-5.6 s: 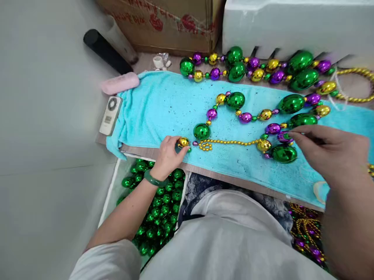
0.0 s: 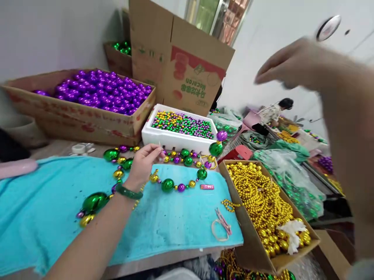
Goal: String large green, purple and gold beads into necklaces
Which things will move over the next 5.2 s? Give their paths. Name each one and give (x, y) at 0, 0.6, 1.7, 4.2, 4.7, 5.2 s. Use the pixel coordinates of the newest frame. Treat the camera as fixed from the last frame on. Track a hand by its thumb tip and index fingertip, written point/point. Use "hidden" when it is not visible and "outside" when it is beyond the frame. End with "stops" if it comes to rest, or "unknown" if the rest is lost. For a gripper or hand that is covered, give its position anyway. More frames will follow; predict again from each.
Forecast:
large green, purple and gold bead necklace: (168, 185) (148, 178) (156, 182) (169, 170) (161, 178) (166, 182)
left hand: (161, 149)/(161, 151) (197, 159)/(194, 161) (189, 167)/(188, 169) (173, 181)/(175, 184) (161, 166)/(159, 168) (168, 151)/(167, 153)

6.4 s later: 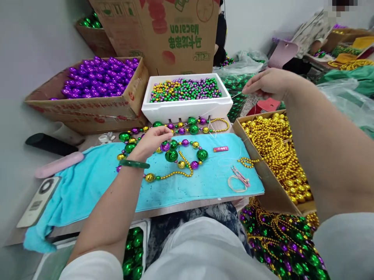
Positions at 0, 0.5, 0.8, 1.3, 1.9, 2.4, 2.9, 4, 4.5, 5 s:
large green, purple and gold bead necklace: (169, 156) (172, 155) (166, 151) (170, 147) (170, 155) (175, 150) (174, 153) (169, 146) stops
pink thread snips with loop: (239, 180) (239, 180) (239, 180) (239, 180) (245, 172) (214, 157) (204, 153) (208, 151) (215, 148) (226, 151)
left hand: (176, 136)/(172, 138) (190, 141)/(187, 143) (198, 146)/(193, 149) (204, 145)/(199, 147) (194, 139)/(190, 140) (196, 136)/(192, 137) (198, 138)/(195, 140) (199, 144)/(197, 145) (199, 145)/(197, 147) (195, 140)/(194, 141)
right hand: (242, 95)/(243, 94) (239, 107)/(240, 107) (243, 106)/(244, 106) (242, 144)/(241, 142) (243, 168)/(248, 169) (212, 147)/(206, 154) (203, 143)/(199, 149) (207, 142)/(204, 148) (215, 138)/(211, 145) (226, 141)/(220, 148)

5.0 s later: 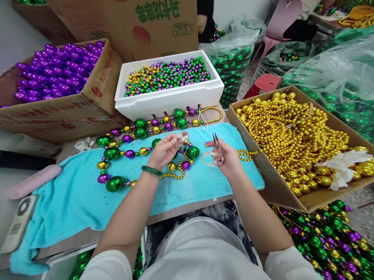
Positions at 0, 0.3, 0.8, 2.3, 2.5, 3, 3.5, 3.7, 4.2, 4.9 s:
large green, purple and gold bead necklace: (144, 153) (145, 153) (146, 152) (145, 151) (144, 151) (145, 151) (143, 152) (144, 154) (143, 164) (136, 161)
pink thread snips with loop: (216, 150) (209, 155) (189, 150) (194, 153) (194, 153) (200, 150) (238, 168) (252, 169) stops
left hand: (177, 139)/(177, 141) (175, 136)/(174, 138) (177, 139)/(176, 141) (178, 146)/(178, 148) (179, 146)/(179, 148) (180, 147)/(181, 149) (176, 143)/(176, 145) (177, 143)/(177, 145) (170, 137)/(168, 141) (168, 132)/(168, 135)
right hand: (216, 137)/(210, 146) (210, 141)/(203, 151) (190, 136)/(186, 147) (192, 138)/(189, 150) (193, 139)/(190, 149) (202, 134)/(197, 145) (235, 167)/(238, 169) (222, 150)/(219, 151) (168, 147)/(170, 148) (170, 143)/(173, 144)

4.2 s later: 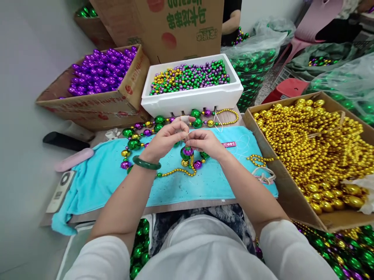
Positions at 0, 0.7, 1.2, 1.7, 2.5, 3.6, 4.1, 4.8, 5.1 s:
large green, purple and gold bead necklace: (164, 154) (157, 151) (157, 149) (156, 150) (165, 148) hidden hidden (152, 151) (150, 150)
left hand: (189, 133)/(187, 136) (188, 129)/(187, 132) (190, 138)/(190, 141) (196, 148)/(194, 149) unknown
right hand: (185, 142)/(187, 143) (188, 139)/(189, 140) (190, 137)/(193, 140) (191, 136)/(193, 139) (242, 79)/(244, 82) unknown

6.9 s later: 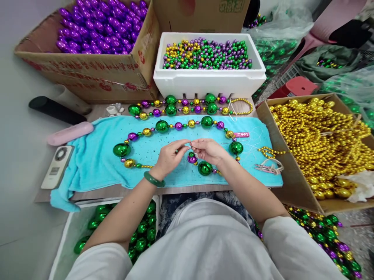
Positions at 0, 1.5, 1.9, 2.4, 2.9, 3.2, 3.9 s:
left hand: (188, 147)/(190, 143) (189, 146)/(193, 144) (189, 147)/(187, 151) (189, 143)/(189, 145) (186, 141)/(185, 143) (186, 142)/(184, 146) (181, 143)/(184, 146)
right hand: (189, 145)/(192, 146) (190, 146)/(190, 146) (195, 144)/(191, 146) (191, 139)/(191, 140) (188, 137)/(186, 137) (186, 149)/(184, 150) (182, 147)/(181, 149)

